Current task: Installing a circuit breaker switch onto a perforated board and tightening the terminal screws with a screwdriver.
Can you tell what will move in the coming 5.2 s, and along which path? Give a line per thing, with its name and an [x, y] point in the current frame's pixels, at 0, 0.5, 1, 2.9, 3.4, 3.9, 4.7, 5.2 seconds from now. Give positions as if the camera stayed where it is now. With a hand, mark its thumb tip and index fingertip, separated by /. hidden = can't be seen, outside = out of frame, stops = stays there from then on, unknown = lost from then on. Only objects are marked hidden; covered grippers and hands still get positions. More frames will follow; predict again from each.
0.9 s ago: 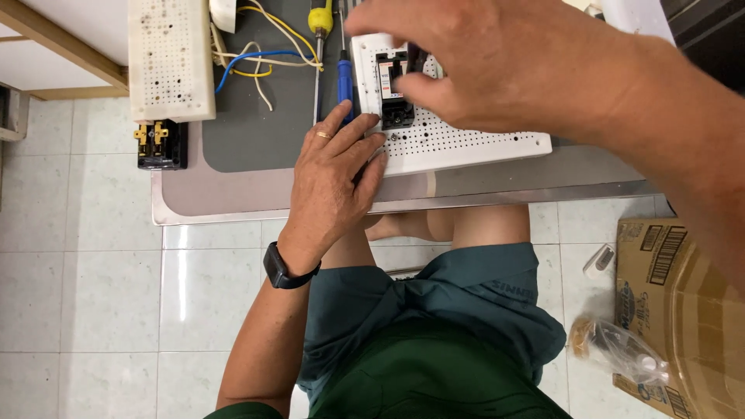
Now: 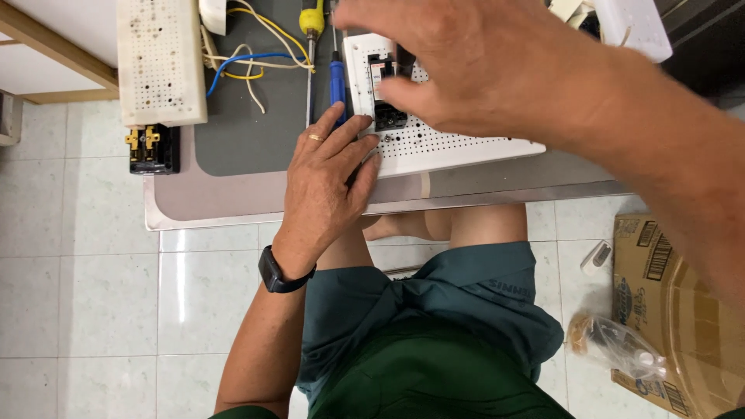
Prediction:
blue and black handled screwdriver: [405, 58] hidden hidden [411, 50] [411, 45] [411, 47] [422, 47] [426, 43]
right hand: [385, 63]/[358, 34] [375, 53]/[401, 53] [388, 56]/[344, 30] [419, 55]/[367, 38] [405, 43]/[407, 38] [402, 54]/[353, 16] [404, 47]/[371, 39] [396, 42]/[390, 28]

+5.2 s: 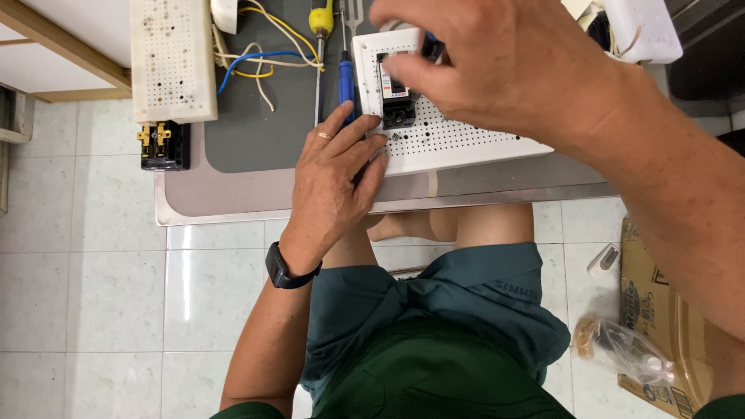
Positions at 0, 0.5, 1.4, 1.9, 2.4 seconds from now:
blue and black handled screwdriver: [432, 47] [427, 50] [418, 55] [426, 33] [434, 12]

